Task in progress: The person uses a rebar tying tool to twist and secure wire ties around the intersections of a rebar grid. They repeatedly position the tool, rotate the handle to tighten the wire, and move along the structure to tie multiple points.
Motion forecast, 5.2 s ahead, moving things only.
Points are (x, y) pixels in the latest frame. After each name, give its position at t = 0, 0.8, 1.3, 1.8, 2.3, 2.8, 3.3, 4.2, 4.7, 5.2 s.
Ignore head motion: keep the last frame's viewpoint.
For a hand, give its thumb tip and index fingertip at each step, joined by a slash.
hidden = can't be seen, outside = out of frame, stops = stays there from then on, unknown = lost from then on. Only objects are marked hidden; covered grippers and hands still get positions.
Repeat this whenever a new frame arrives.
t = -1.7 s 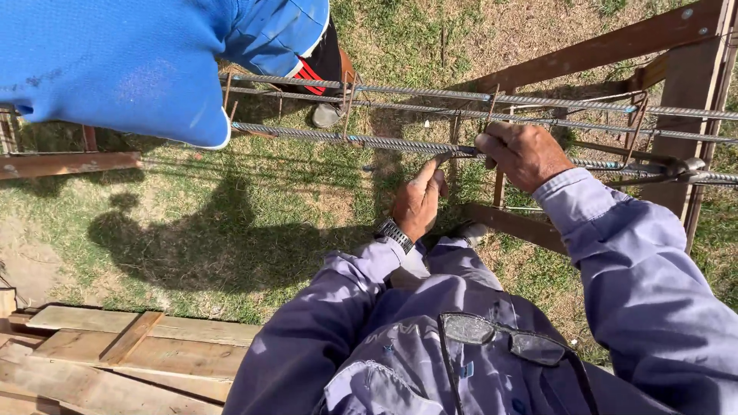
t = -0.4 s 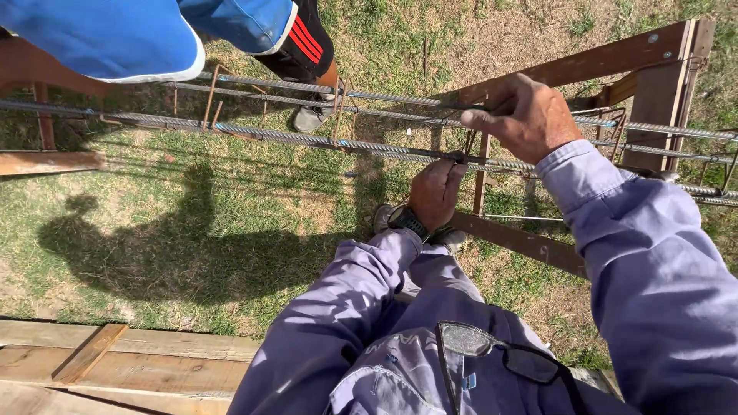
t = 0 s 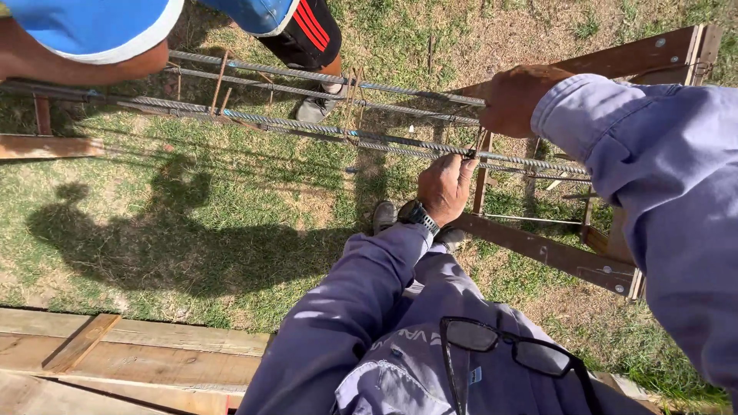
thin tie wire: (475, 144) (470, 161) (470, 162) (472, 162) (469, 159) (474, 157) (465, 159) (471, 162) (466, 147) (471, 240)
left hand: (474, 162)/(459, 173) (472, 165)/(463, 168) (475, 162)/(465, 160) (472, 177)/(464, 166) (477, 164)/(461, 167) (473, 165)/(465, 163) (469, 167)/(460, 172) (482, 188)/(462, 164) (465, 175)/(450, 178) (471, 180)/(461, 196)
right hand: (480, 110)/(492, 100) (481, 176)/(486, 187) (488, 197)/(500, 176) (490, 150)/(485, 162) (491, 135)/(488, 143) (493, 144)/(493, 147) (472, 164)/(481, 168) (479, 155)/(486, 153) (472, 154)/(474, 149) (481, 154)/(490, 157)

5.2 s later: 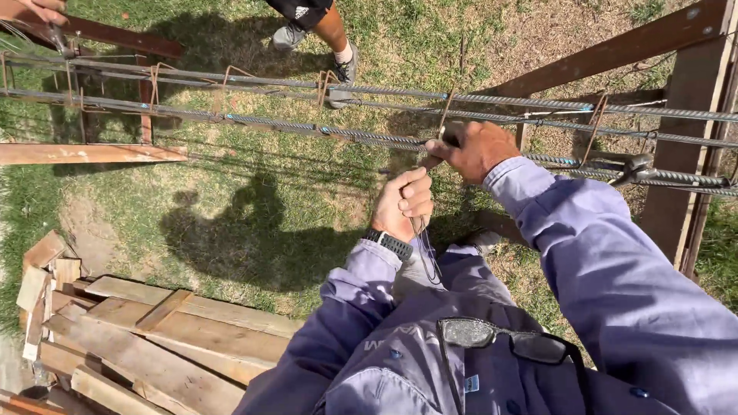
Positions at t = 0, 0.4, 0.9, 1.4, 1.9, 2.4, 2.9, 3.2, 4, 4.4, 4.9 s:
long steel tying pincers: (602, 165) (602, 169) (603, 269) (432, 239) (429, 234) (442, 236) (443, 204) (442, 194) (419, 230) (419, 223) (434, 228)
thin tie wire: (422, 225) (394, 222) (389, 216) (393, 218) (392, 218) (388, 217) (411, 190) hidden hidden hidden hidden
left hand: (424, 169)/(410, 183) (420, 175)/(437, 159) (417, 173)/(442, 159) (423, 172)/(434, 173) (421, 171)/(431, 174) (420, 172)/(428, 178) (440, 199)/(425, 198) (462, 186)/(445, 191) (445, 221)/(427, 223) (429, 216)/(423, 214) (450, 227)/(429, 232)
right hand: (430, 144)/(450, 149) (614, 176)/(630, 157) (671, 242)/(632, 246) (424, 241)/(431, 223) (412, 239)/(414, 224) (437, 268)/(421, 286) (440, 239)/(452, 240) (442, 238)/(453, 243) (391, 293)/(401, 287) (391, 293)/(393, 298) (423, 288)/(425, 302)

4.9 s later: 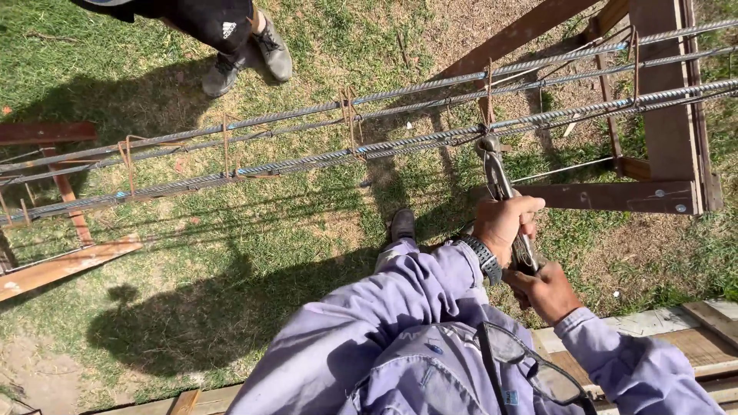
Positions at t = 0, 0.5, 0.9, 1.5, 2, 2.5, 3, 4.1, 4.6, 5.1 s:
long steel tying pincers: (510, 210) (515, 202) (531, 216) (682, 155) (722, 56) outside outside hidden hidden hidden
thin tie wire: hidden hidden hidden (539, 198) (530, 201) (603, 204) (591, 214) (521, 229) (443, 255) (427, 214)
left hand: (542, 201)/(523, 214) (544, 200)/(520, 217) (555, 205)/(556, 219) (550, 217)/(523, 235) (536, 193)/(533, 215) (601, 207)/(597, 239) (567, 239)/(561, 224) (512, 234)/(519, 234) (439, 257)/(438, 277) (425, 220)/(433, 226)
right hand: (507, 276)/(517, 289) (512, 264)/(535, 279) (499, 293)/(517, 291) (627, 234)/(644, 247) (680, 130)/(708, 127) (636, 151)/(641, 157) (656, 164)/(669, 164) (653, 103)/(671, 99) (491, 135)/(503, 137) (528, 29)/(556, 52)

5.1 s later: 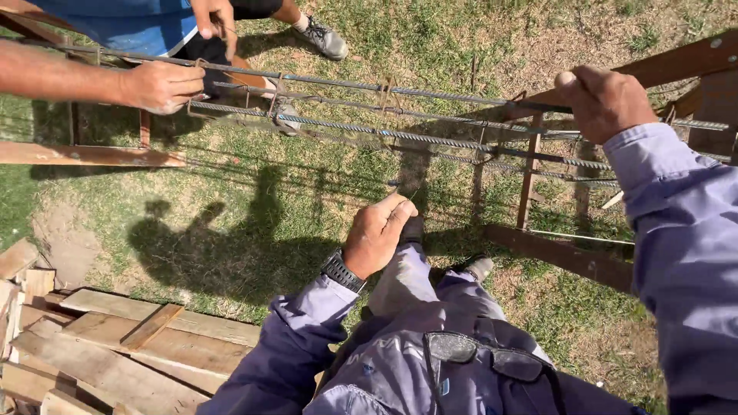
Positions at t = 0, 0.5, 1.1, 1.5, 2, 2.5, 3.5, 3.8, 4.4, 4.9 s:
thin tie wire: (413, 202) (427, 180) (428, 134) (434, 151) (494, 114) (512, 95) (514, 101) (512, 103) (505, 114) (502, 127)
left hand: (409, 205)/(416, 215) (422, 190)/(424, 206) (423, 142)/(424, 149) (423, 161)/(425, 175) (489, 123)/(484, 142) (512, 105)/(492, 129) (511, 126)/(502, 132) (509, 129)/(499, 133) (500, 141)/(491, 145) (505, 143)/(494, 150)
right hand: (563, 75)/(584, 105) (521, 89)/(519, 103) (501, 104)/(525, 127) (508, 105)/(518, 123) (512, 96)/(511, 115) (514, 93)/(504, 96) (520, 62)/(523, 72) (526, 63)/(536, 72) (531, 100)/(516, 106) (511, 130)/(510, 118)

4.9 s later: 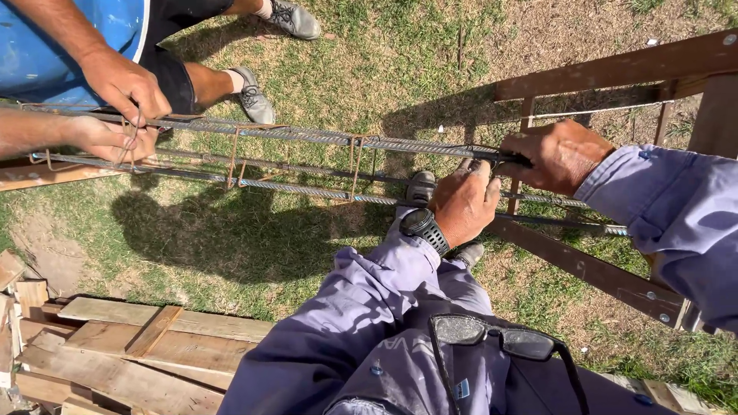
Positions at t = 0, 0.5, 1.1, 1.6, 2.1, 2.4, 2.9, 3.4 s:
thin tie wire: (494, 161) (498, 160) (495, 155) (504, 156) (492, 187) (498, 97) (577, 89) hidden
left hand: (497, 179)/(485, 185) (501, 175)/(493, 171) (495, 185)/(496, 179) (501, 174)/(489, 182) (499, 165)/(513, 170) (506, 117)/(514, 118) (542, 122)/(548, 128) (579, 93)/(576, 99)
right hand: (503, 170)/(501, 150) (505, 157)/(518, 158) (499, 135)/(500, 134) (501, 139)/(521, 135) (502, 139)/(519, 136) (507, 143)/(520, 141) (510, 152)/(511, 141) (530, 131)/(538, 130)

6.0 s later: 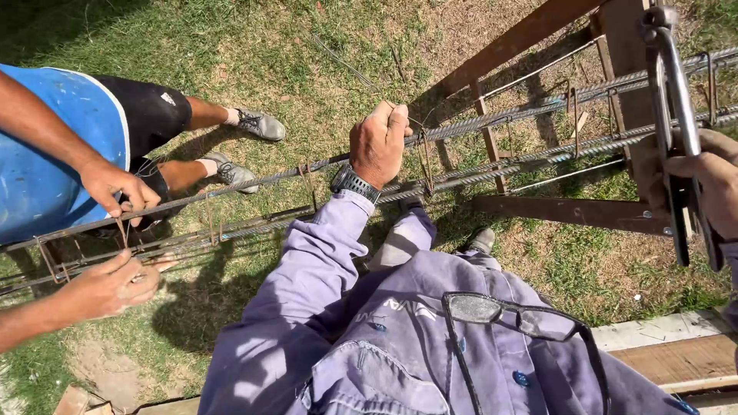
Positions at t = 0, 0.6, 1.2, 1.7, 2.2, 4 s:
long steel tying pincers: (678, 133) (505, 200) (463, 190) (459, 177) (465, 194) (469, 27)
thin tie wire: (375, 92) (368, 81) (371, 81) (369, 79) (372, 83) (381, 73)
right hand: (664, 163)/(650, 156) (504, 187)/(499, 198) (459, 187)/(459, 192) (461, 173)/(459, 182) (465, 187)/(466, 197) outside

